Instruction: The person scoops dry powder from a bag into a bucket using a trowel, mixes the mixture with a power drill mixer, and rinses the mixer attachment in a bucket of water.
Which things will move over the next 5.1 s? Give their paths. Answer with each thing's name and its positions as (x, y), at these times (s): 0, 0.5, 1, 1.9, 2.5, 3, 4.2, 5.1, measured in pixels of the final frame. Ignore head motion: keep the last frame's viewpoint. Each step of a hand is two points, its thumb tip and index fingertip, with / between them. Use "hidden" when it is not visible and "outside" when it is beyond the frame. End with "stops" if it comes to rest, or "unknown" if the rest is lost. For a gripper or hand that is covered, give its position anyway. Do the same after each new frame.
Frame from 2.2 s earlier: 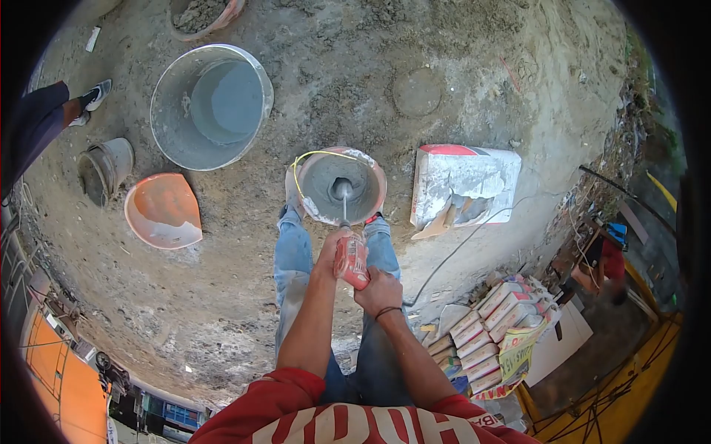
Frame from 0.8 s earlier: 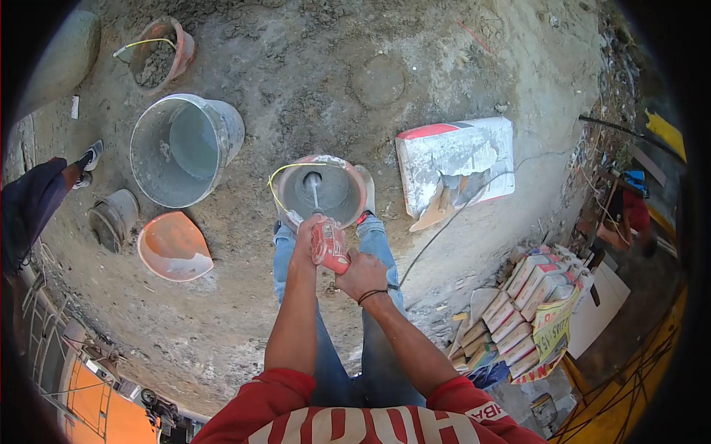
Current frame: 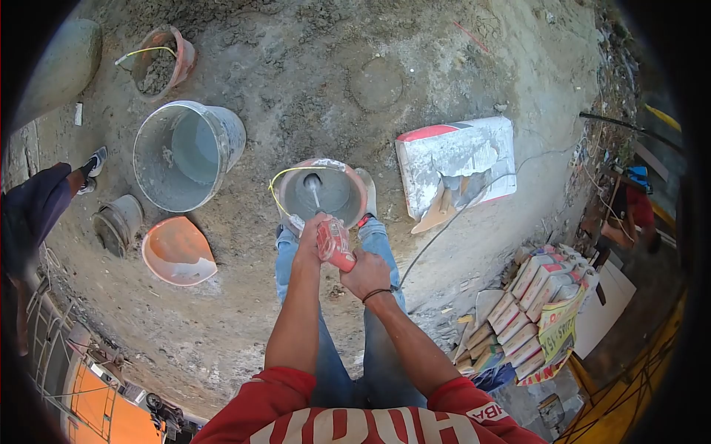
red power drill with mixer paddle: (332, 238) (334, 238) (337, 242) (332, 248) (321, 254) (320, 253) (328, 238) (317, 247)
left hand: (326, 214)/(334, 217) (323, 214)/(336, 219) (329, 218)/(341, 221) (328, 224)/(338, 228) (315, 228)/(328, 233) (312, 230)/(326, 233) (324, 215)/(334, 218) (311, 224)/(321, 227)
right hand: (346, 264)/(355, 259) (351, 269)/(359, 258) (348, 270)/(357, 264) (344, 276)/(352, 269) (332, 278)/(342, 272) (333, 279)/(343, 273) (338, 268)/(348, 263) (328, 274)/(338, 269)

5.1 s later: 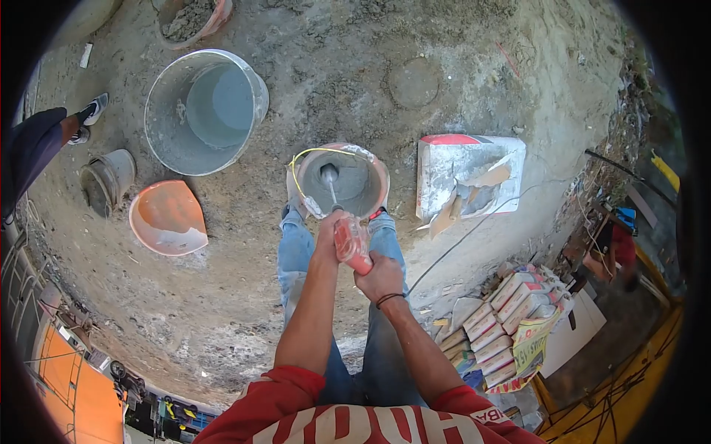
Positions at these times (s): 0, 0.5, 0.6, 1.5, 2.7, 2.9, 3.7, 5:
red power drill with mixer paddle: (349, 236) (363, 238) (363, 237) (365, 231) (364, 241) (363, 243) (349, 236) (357, 232)
left hand: (344, 212)/(353, 216) (359, 213)/(370, 220) (358, 211)/(368, 218) (364, 202)/(373, 210) (362, 214)/(370, 221) (362, 215)/(367, 220) (343, 209)/(351, 214) (351, 207)/(360, 212)

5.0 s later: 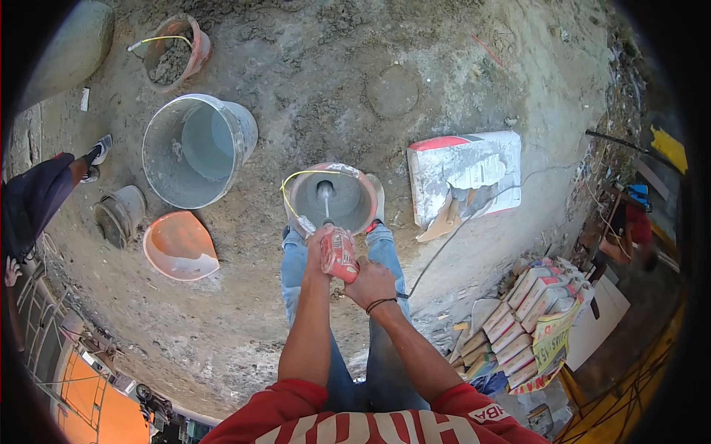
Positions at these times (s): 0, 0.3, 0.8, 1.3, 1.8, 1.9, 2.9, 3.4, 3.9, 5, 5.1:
red power drill with mixer paddle: (337, 249) (342, 248) (376, 308) (272, 367) (181, 223) (181, 219) (195, 213) (197, 219) (201, 223) (262, 268) (283, 273)
left hand: (329, 226)/(340, 229) (334, 224)/(346, 227) (380, 279)/(389, 279) (279, 348)/(279, 324) (196, 189)/(207, 188) (197, 186)/(209, 185) (209, 181)/(222, 180) (210, 185)/(219, 186) (212, 191)/(220, 191) (277, 241)/(282, 232) (303, 250)/(300, 239)
right hand: (350, 277)/(359, 271) (356, 276)/(364, 268) (404, 335)/(408, 326) (326, 392)/(335, 369) (227, 232)/(233, 219) (228, 230)/(233, 216) (239, 225)/(245, 213) (241, 232)/(247, 219) (245, 231)/(250, 213) (304, 261)/(312, 219) (308, 260)/(317, 224)

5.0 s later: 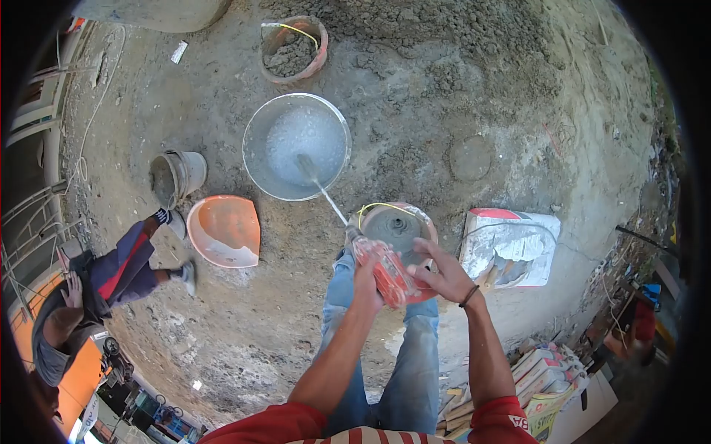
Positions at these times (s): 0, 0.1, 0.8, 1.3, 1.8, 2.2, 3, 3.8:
red power drill with mixer paddle: (380, 266) (396, 276) (523, 297) (515, 280) (495, 280) (493, 280) (525, 302) hidden
pink mortar bucket with yellow handle: (397, 235) (397, 235) (397, 235) (397, 235) (397, 235) (404, 237) (415, 256) hidden
left hand: (379, 252)/(382, 246) (398, 266)/(394, 257) (424, 319)/(413, 294) (400, 341)/(386, 323) (379, 267)/(358, 251) (385, 230)/(378, 232) (460, 289)/(440, 292) (289, 431)/(298, 426)
right hand: (409, 272)/(416, 242) (407, 273)/(414, 248) (500, 297)/(505, 294) (506, 273)/(513, 279) (499, 269)/(506, 275) (497, 274)/(505, 274) (470, 320)/(469, 311) (369, 384)/(393, 352)

